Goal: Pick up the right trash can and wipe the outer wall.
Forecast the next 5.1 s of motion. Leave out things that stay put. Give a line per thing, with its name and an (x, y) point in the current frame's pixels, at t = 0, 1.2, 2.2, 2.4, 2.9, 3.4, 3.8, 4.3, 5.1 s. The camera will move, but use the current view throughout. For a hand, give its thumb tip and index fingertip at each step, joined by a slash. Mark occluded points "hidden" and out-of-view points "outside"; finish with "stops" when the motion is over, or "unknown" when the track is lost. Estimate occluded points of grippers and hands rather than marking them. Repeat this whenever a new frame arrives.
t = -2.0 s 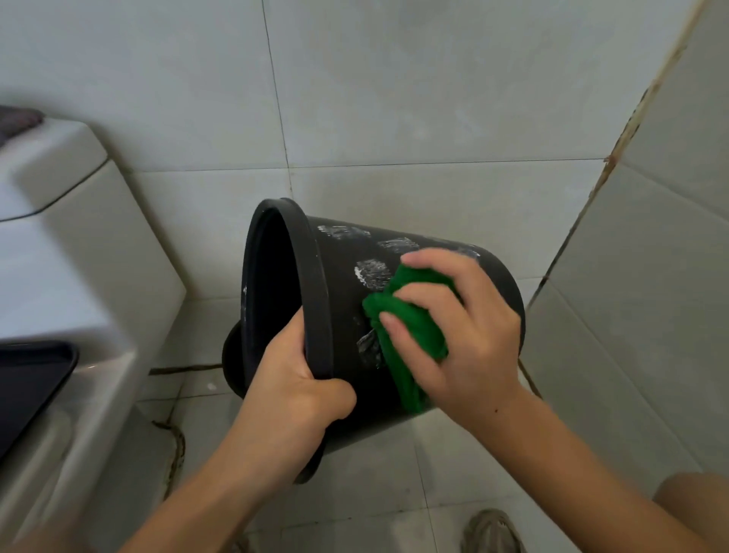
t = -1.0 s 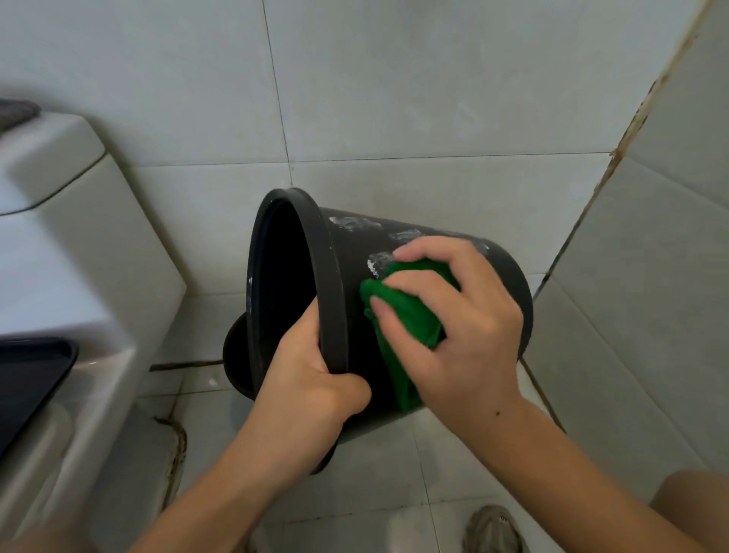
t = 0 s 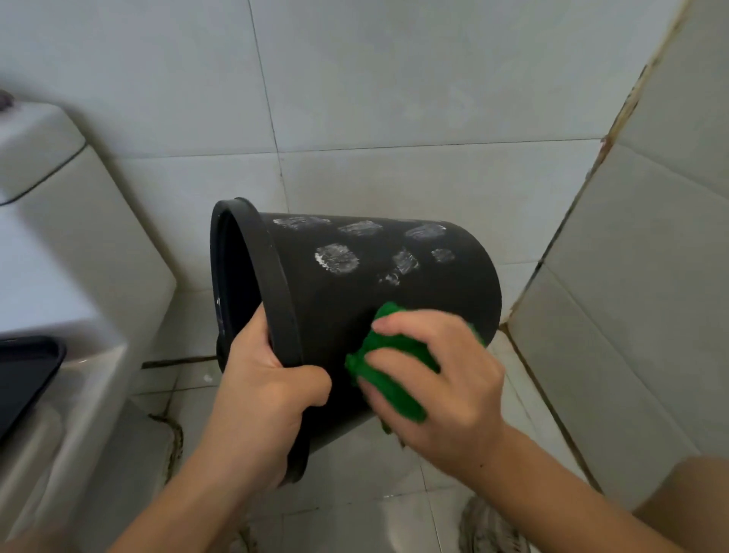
black plastic trash can with white smudges: (347, 314) (336, 299) (352, 308) (351, 305) (350, 302) (342, 300) (364, 264) (320, 240) (346, 307)
green cleaning cloth: (393, 363) (435, 295) (446, 294) (436, 299) (483, 300) (491, 298) (541, 268) (523, 295) (501, 281)
left hand: (328, 401)/(352, 306) (342, 399)/(382, 310) (340, 412)/(390, 332) (337, 410)/(387, 333) (310, 423)/(328, 312) (294, 398)/(322, 325) (323, 372)/(326, 307) (248, 293)/(256, 239) (280, 350)/(306, 288)
right hand: (366, 352)/(376, 345) (419, 254)/(420, 254) (422, 249)/(425, 248) (412, 253)/(413, 252) (473, 259)/(480, 249) (459, 273)/(493, 236) (513, 242)/(512, 218) (497, 266)/(501, 245) (467, 273)/(509, 231)

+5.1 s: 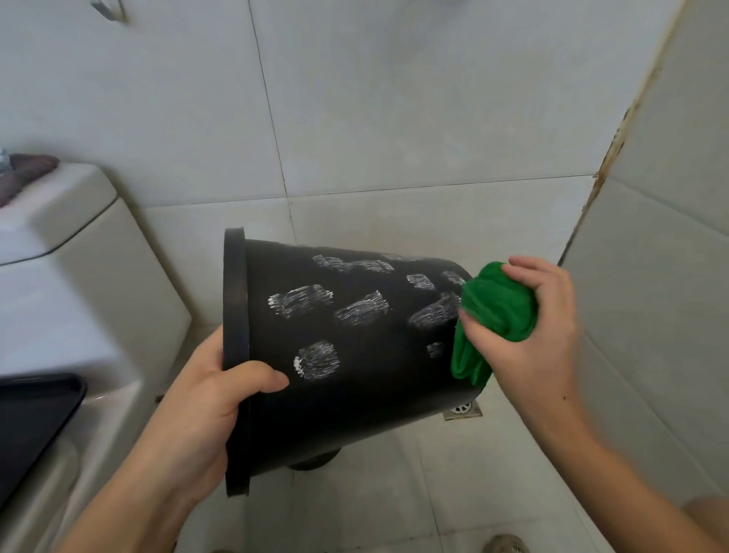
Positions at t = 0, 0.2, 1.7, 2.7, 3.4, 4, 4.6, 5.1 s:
black plastic trash can with white smudges: (344, 348) (348, 343) (340, 339) (353, 338) (351, 334) (344, 347) (346, 347) (340, 349)
green cleaning cloth: (492, 318) (471, 323) (469, 321) (422, 375) (476, 312) (386, 384) (367, 421) (363, 375)
left hand: (283, 389)/(308, 330) (288, 401)/(315, 341) (316, 424)/(331, 352) (297, 397)/(320, 335) (316, 412)/(327, 344) (340, 418)/(360, 338) (329, 432)/(357, 352) (324, 415)/(344, 336)
right hand: (460, 311)/(498, 271) (441, 317)/(475, 272) (449, 313)/(455, 288) (409, 361)/(410, 336) (455, 288)/(467, 271) (368, 375)/(366, 349) (335, 406)/(335, 386) (386, 367)/(358, 312)

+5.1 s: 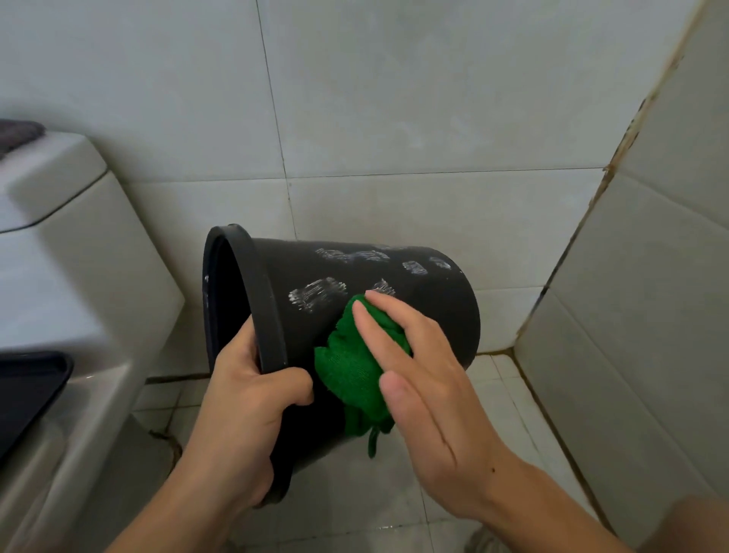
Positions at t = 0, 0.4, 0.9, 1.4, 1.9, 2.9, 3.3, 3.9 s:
black plastic trash can with white smudges: (336, 336) (327, 326) (348, 328) (333, 332) (337, 332) (323, 323) (311, 303) (320, 318)
green cleaning cloth: (360, 365) (365, 375) (392, 403) (529, 258) (426, 310) (369, 367) (443, 322) (485, 332)
left hand: (317, 406)/(341, 324) (305, 386)/(317, 310) (303, 385)/(313, 322) (290, 376)/(303, 308) (287, 390)/(301, 321) (324, 403)/(343, 321) (298, 401)/(313, 316) (299, 359)/(303, 307)
right hand: (384, 357)/(356, 298) (347, 390)/(370, 328) (391, 352)/(401, 365) (512, 281)/(549, 229) (391, 340)/(395, 273) (352, 344)/(365, 295) (432, 306)/(450, 262) (461, 300)/(459, 289)

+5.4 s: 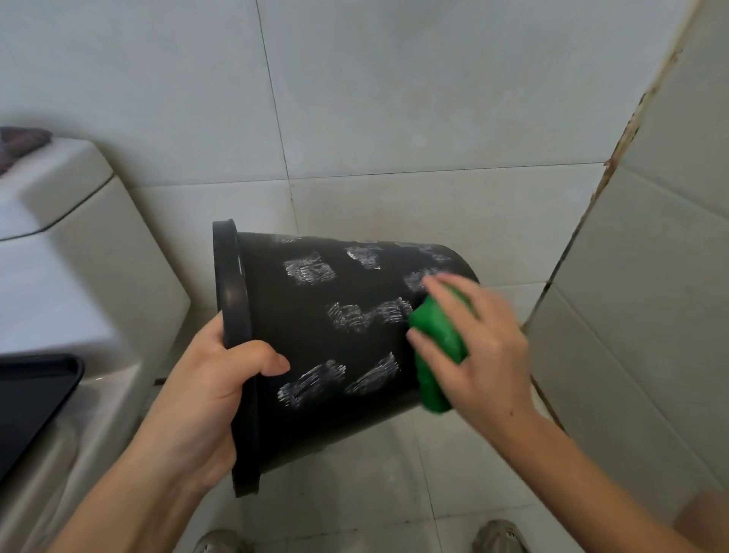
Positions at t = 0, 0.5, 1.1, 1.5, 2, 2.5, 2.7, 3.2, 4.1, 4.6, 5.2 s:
black plastic trash can with white smudges: (339, 336) (332, 331) (332, 329) (334, 329) (335, 329) (330, 349) (333, 327) (335, 340) (336, 335) (335, 350) (324, 342)
green cleaning cloth: (439, 342) (462, 315) (445, 336) (424, 346) (439, 329) (392, 383) (424, 339) (378, 386) (401, 349) (362, 391) (356, 398)
left hand: (292, 369)/(314, 316) (294, 373)/(315, 305) (279, 369)/(305, 307) (291, 373)/(308, 309) (311, 358)/(315, 302) (304, 361)/(313, 308) (304, 350)/(312, 293) (319, 356)/(322, 300) (342, 318)/(339, 287) (341, 326)/(341, 298) (335, 326)/(332, 297)
right hand: (412, 323)/(428, 275) (437, 293)/(458, 255) (420, 320)/(431, 284) (396, 334)/(410, 296) (414, 311)/(427, 279) (363, 379)/(372, 337) (398, 327)/(412, 291) (346, 387)/(356, 343) (374, 329)/(392, 292) (336, 383)/(340, 347) (335, 390)/(330, 362)

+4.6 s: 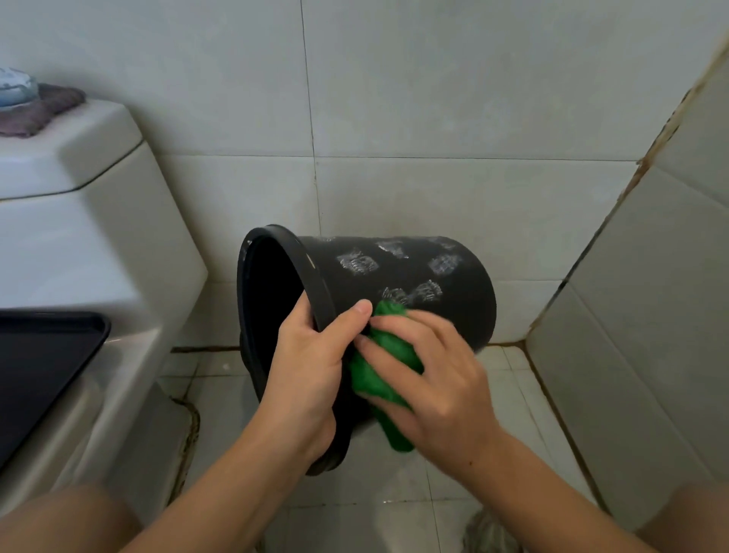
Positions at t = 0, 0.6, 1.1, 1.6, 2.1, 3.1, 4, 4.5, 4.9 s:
black plastic trash can with white smudges: (362, 325) (353, 316) (357, 311) (359, 300) (375, 300) (364, 286) (370, 285) (367, 270) (351, 305)
green cleaning cloth: (385, 367) (379, 373) (411, 345) (409, 333) (418, 326) (444, 314) (506, 305) (514, 295) (473, 329)
left hand: (370, 302)/(371, 274) (365, 301)/(363, 272) (355, 318)/(356, 274) (368, 335)/(380, 283) (385, 349)/(393, 296) (374, 350)/(402, 303) (326, 340)/(346, 280) (306, 335)/(324, 284) (306, 305)/(320, 257)
right hand: (360, 357)/(365, 323) (358, 364)/(355, 336) (386, 332)/(393, 292) (385, 309)/(394, 273) (393, 295)/(399, 258) (421, 285)/(432, 253) (514, 265)/(510, 257) (517, 235)/(519, 252) (479, 271)/(480, 290)

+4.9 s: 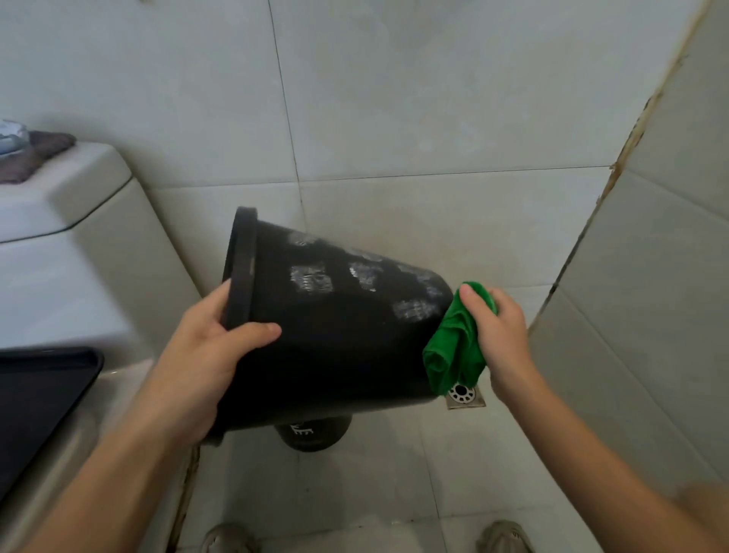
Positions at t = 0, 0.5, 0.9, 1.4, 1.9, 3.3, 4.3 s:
black plastic trash can with white smudges: (330, 325) (324, 323) (317, 316) (328, 315) (330, 315) (339, 301) (328, 317)
green cleaning cloth: (458, 340) (459, 348) (460, 336) (455, 327) (456, 326) (427, 339) (447, 349)
left hand: (287, 329)/(298, 281) (283, 343)/(287, 288) (255, 349)/(269, 284) (274, 367)/(297, 295) (272, 364)/(285, 285) (278, 353)/(287, 281) (294, 389)/(325, 301)
right hand: (459, 283)/(462, 301) (465, 293)/(465, 309) (439, 307)/(456, 290) (438, 299)/(453, 283) (441, 298)/(456, 284) (403, 337)/(410, 312) (425, 322)/(436, 302)

